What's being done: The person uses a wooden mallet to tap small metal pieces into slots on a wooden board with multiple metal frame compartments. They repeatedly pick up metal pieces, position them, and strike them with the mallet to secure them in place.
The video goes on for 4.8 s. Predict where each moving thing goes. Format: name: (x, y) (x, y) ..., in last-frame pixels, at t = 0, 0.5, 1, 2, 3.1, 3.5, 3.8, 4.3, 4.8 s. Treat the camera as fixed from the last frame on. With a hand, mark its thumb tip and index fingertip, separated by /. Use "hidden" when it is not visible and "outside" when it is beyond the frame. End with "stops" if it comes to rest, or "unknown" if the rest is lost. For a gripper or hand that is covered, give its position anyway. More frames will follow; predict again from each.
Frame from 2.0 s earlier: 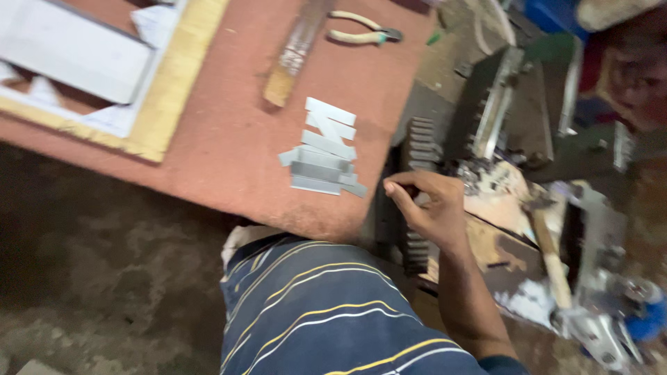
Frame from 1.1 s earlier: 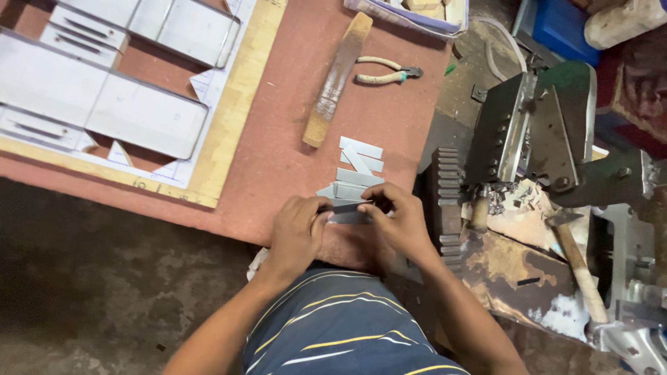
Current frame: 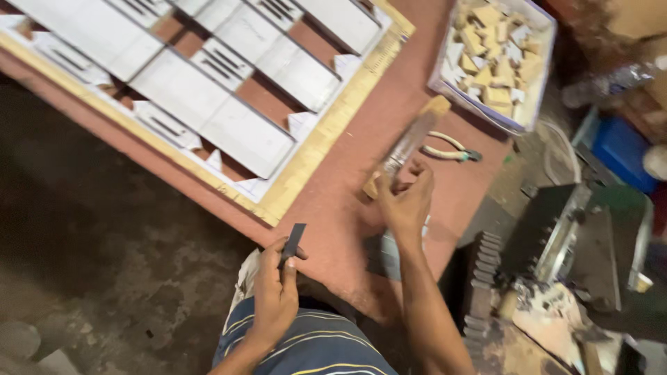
wooden block mallet: (406, 148) (408, 140) (248, 109) (181, 85) (176, 122) (193, 94) (205, 110) (328, 182) (318, 188)
small steel strip: (294, 241) (161, 162) (109, 58) (148, 74) (149, 87) stops
left hand: (290, 255)/(293, 242) (157, 178)/(156, 165) (104, 82)/(98, 72) (133, 90)/(135, 83) (45, 75)/(43, 58) (101, 71)/(101, 57) (114, 80)/(110, 68) (119, 88)/(116, 85) (123, 85)/(121, 78)
right hand: (380, 178)/(417, 162) (409, 156)/(410, 145) (235, 181)/(260, 140) (209, 144)/(226, 97) (209, 175)/(211, 129) (216, 153)/(227, 104) (227, 165)/(241, 121) (306, 215)/(336, 203) (385, 220)/(395, 212)

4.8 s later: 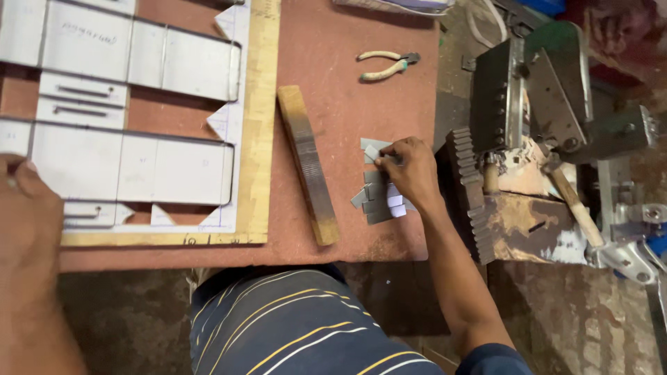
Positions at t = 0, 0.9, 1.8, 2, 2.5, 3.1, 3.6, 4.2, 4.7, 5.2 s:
wooden block mallet: (307, 165) (307, 165) (307, 165) (307, 165) (307, 165) (307, 165) (331, 163) (220, 162) (202, 173) (190, 200)
small steel strip: (375, 153) (383, 141) (374, 140) (380, 136) (376, 134) (158, 230) (106, 180) (110, 180) (111, 181) hidden
left hand: (42, 175)/(32, 168) (246, 247)/(252, 219) (201, 262)/(198, 242) (204, 262)/(207, 241) (225, 261)/(229, 239) (184, 237)/(182, 222) (127, 201)/(120, 194) (125, 200)/(127, 205) (125, 205)/(124, 199) (25, 226)/(7, 209)
right hand: (381, 162)/(387, 151) (382, 143)/(382, 131) (384, 149)/(381, 137) (384, 143)/(382, 124) (375, 127)/(376, 116) (290, 199)/(302, 152) (335, 201)/(322, 183) (248, 210)/(245, 156) (241, 219)/(228, 166) (244, 232)/(218, 190)

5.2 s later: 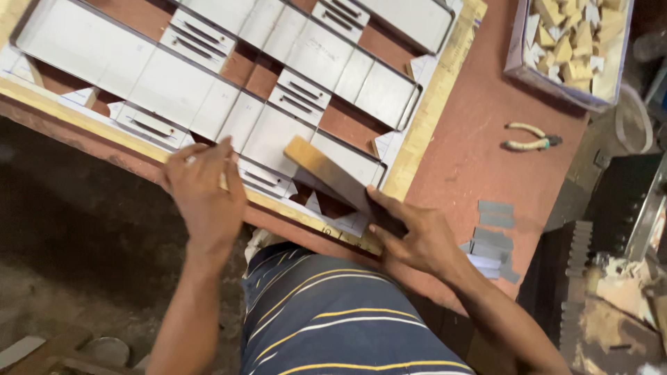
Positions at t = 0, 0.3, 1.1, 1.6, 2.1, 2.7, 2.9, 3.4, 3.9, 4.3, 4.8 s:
wooden block mallet: (344, 187) (339, 188) (359, 186) (358, 183) (530, 280) (544, 355) (545, 346) (546, 326) (499, 221) (398, 184) (382, 161)
small steel strip: hidden hidden hidden hidden hidden hidden hidden (472, 234) (310, 151) (325, 148) (320, 150)
left hand: (237, 159)/(234, 142) (246, 166)/(244, 153) (248, 166)/(246, 156) (253, 169)/(248, 159) (339, 204)/(339, 183) (473, 245)/(473, 234) (473, 240)/(470, 230) (453, 240)/(453, 229) (299, 168)/(299, 161) (314, 173)/(317, 164) (311, 174)/(314, 165)
right hand: (375, 232)/(375, 190) (370, 239)/(370, 198) (372, 238)/(385, 196) (372, 231)/(390, 193) (467, 280)/(487, 277) (504, 319)/(511, 316) (503, 315)/(510, 312) (501, 301)/(511, 299) (458, 264)/(460, 262) (406, 243)/(432, 201) (395, 218)/(415, 174)

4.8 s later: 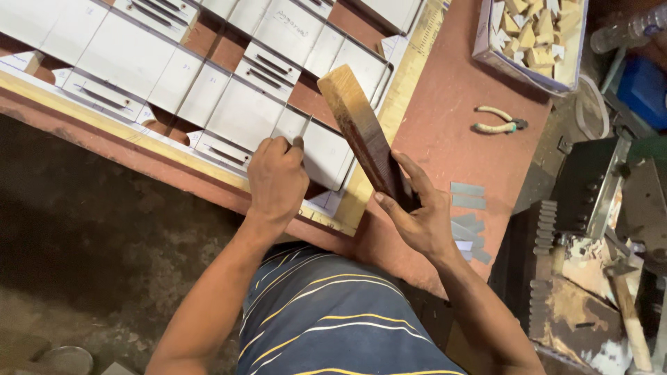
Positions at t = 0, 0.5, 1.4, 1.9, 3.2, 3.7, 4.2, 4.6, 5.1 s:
wooden block mallet: (367, 141) (363, 133) (358, 134) (359, 135) (332, 177) (338, 173) (388, 138) (390, 153) (358, 205)
small steel strip: (305, 128) (289, 125) (303, 132) (303, 135) (303, 141) stops
left hand: (296, 153)/(299, 144) (285, 157)/(291, 139) (294, 155)/(295, 152) (294, 156)/(296, 145) (260, 166)/(297, 110) (262, 166)/(298, 112) (268, 172)/(299, 114) (265, 163)/(306, 121) (271, 162)/(311, 124)
right hand: (379, 195)/(399, 151) (379, 190)/(397, 148) (374, 190)/(389, 146) (370, 184)/(379, 144) (368, 222)/(368, 186) (369, 218)/(369, 184) (394, 195)/(410, 156) (403, 209)/(412, 172) (402, 251)/(395, 213)

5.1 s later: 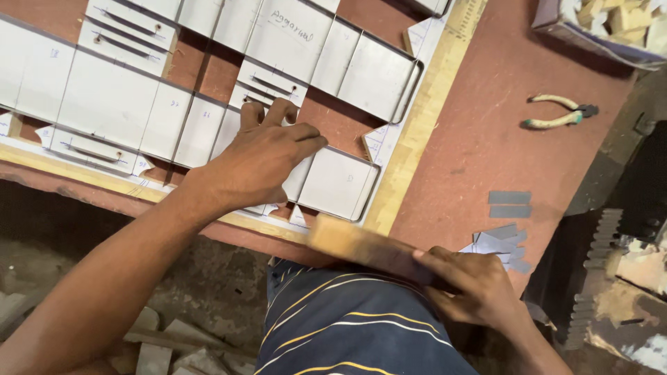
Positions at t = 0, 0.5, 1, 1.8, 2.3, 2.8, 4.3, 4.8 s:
wooden block mallet: (373, 251) (352, 248) (449, 206) (443, 217) (443, 217) (443, 217) (259, 98) (237, 99)
bunch of small steel strips: (490, 245) (490, 245) (490, 245) (472, 243) (453, 240) (275, 189) (136, 172) (136, 172)
left hand: (275, 189)/(320, 142) (277, 181)/(321, 142) (277, 199)/(315, 139) (386, 302)/(402, 281) (431, 313)/(423, 280) (286, 194)/(272, 194) (166, 111)/(172, 120) (169, 123)/(174, 118)
right hand: (426, 286)/(420, 249) (408, 287)/(401, 249) (449, 242)/(468, 221) (494, 267)/(511, 248) (463, 269)/(463, 258) (444, 255)/(462, 238) (275, 178)/(290, 107) (260, 174)/(260, 106)

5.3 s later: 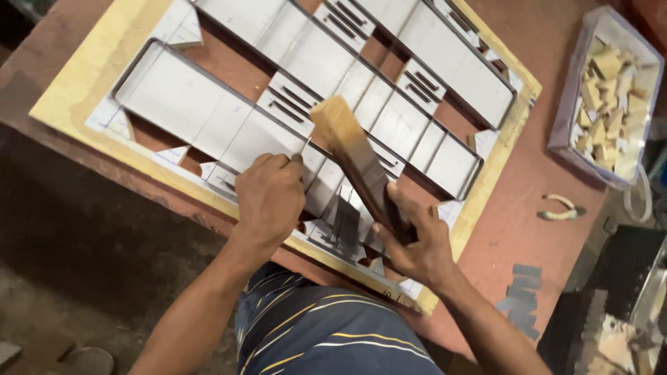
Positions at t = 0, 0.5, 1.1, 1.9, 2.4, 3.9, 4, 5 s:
wooden block mallet: (364, 172) (358, 176) (334, 197) (340, 194) (337, 199) (489, 208) (488, 211) (450, 200)
small steel strip: (304, 147) (302, 147) (297, 157) (290, 170) stops
left hand: (294, 171)/(298, 167) (284, 171)/(291, 157) (235, 165)/(237, 158) (234, 163)/(237, 158) (232, 164)/(234, 158) (354, 236)/(349, 217) (349, 235)/(348, 220) (257, 163)/(265, 147)
right hand: (376, 223)/(385, 176) (378, 233)/(388, 186) (374, 247)/(373, 209) (369, 245)/(373, 205) (372, 248)/(371, 209) (422, 253)/(430, 236) (428, 255)/(433, 240) (408, 252)/(415, 233)

